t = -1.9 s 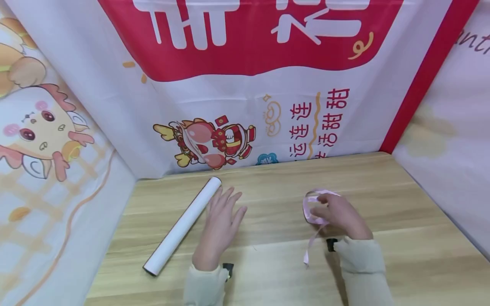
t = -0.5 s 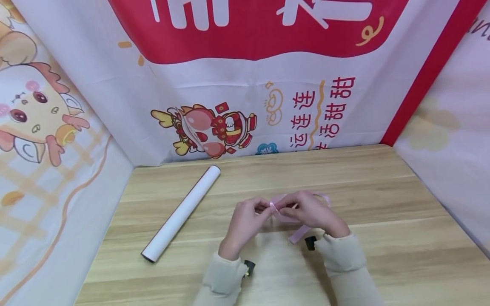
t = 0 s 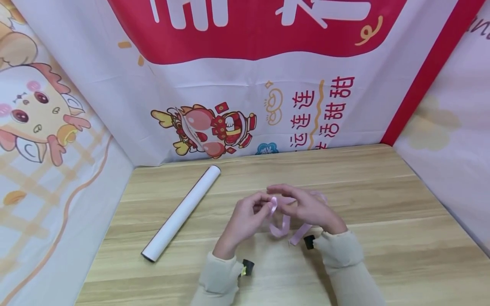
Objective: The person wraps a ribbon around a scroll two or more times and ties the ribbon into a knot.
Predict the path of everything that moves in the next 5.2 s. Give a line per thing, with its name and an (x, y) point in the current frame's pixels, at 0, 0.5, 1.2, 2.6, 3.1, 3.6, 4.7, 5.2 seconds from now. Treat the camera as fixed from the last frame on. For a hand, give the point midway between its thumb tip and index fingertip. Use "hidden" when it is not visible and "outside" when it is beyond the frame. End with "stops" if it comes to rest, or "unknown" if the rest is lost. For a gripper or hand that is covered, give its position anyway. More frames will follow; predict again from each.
pink satin ribbon: (280, 207) (277, 219) (276, 212) (279, 202) (298, 229) (275, 238) (274, 220) (279, 223)
left hand: (270, 201) (266, 219) (248, 233) (183, 227) (210, 230) (210, 230) (190, 232) (189, 237)
right hand: (268, 197) (278, 215) (288, 201) (353, 181) (294, 211) (231, 231) (288, 218) (310, 219)

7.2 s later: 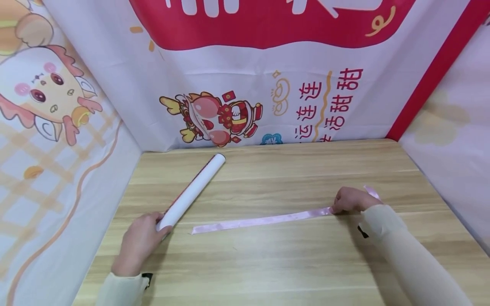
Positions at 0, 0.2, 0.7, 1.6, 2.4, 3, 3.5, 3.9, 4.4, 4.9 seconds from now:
white and red rolled scroll: (189, 196) (189, 196) (188, 195) (191, 196) (193, 195) (193, 198) (192, 200) (193, 198) (184, 192) (178, 193)
left hand: (165, 222) (164, 221) (160, 223) (167, 218) (171, 214) (167, 208) (169, 212) (176, 219) (167, 215) (163, 207)

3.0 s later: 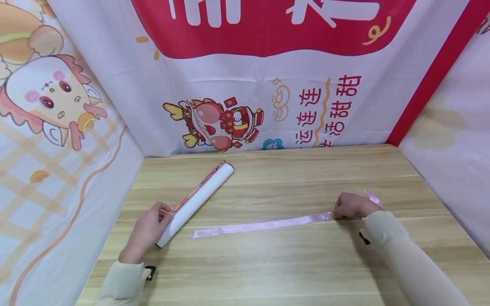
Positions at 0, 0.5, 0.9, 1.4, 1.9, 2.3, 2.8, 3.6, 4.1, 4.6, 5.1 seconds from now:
pink satin ribbon: (291, 222) (292, 222) (291, 221) (293, 221) (293, 222) (292, 221) (292, 221) (294, 221) (292, 221) (309, 218) (312, 218)
white and red rolled scroll: (195, 202) (194, 204) (194, 201) (186, 196) (180, 197) (182, 195) (181, 195) (234, 207) (271, 211) (294, 220) (294, 223)
left hand: (169, 212) (171, 216) (178, 223) (169, 218) (165, 211) (167, 209) (167, 214) (230, 218) (269, 230) (301, 247) (290, 235)

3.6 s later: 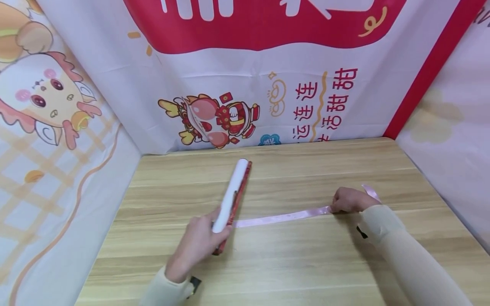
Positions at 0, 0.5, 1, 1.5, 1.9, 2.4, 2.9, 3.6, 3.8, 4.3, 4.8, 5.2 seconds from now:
pink satin ribbon: (291, 217) (290, 216) (306, 213) (309, 213) (274, 220) (272, 217) (269, 215) (268, 217) (268, 218) (269, 214) (272, 213) (274, 213)
white and red rolled scroll: (231, 203) (268, 207) (292, 215) (292, 219) stops
left hand: (226, 215) (265, 225) (297, 242) (286, 231) (226, 224) (221, 219) (203, 217) (185, 222) (170, 233) (156, 204) (141, 198) (163, 179)
right hand: (329, 210) (329, 210) (329, 211) (329, 210) (329, 210) (327, 210) (311, 214) (335, 206) (346, 209) (359, 207) (375, 201) (369, 201)

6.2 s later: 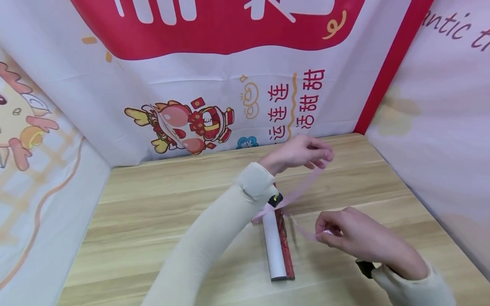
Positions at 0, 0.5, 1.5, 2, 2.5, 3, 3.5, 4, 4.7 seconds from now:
left hand: (326, 154) (299, 189) (276, 181) (237, 172) (189, 186) (241, 202) (253, 211) (251, 204) (251, 199)
right hand: (312, 236) (306, 217) (290, 208) (290, 210) (291, 210) (286, 205) (280, 206) (278, 198) (276, 198)

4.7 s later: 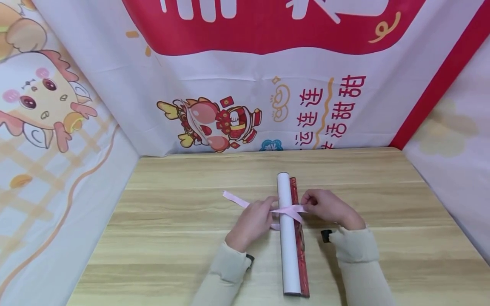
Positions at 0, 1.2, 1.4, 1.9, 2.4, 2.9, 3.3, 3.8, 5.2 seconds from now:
pink satin ribbon: (289, 211) (292, 213) (292, 214) (289, 212) (286, 215) (286, 217) (287, 216) (289, 220) (284, 222)
left hand: (272, 205) (283, 221) (283, 220) (272, 200) (241, 200) (263, 223) (259, 224) (244, 226) (250, 230)
right hand: (299, 207) (297, 208) (297, 208) (298, 208) (297, 208) (295, 212) (298, 214) (314, 215) (303, 217)

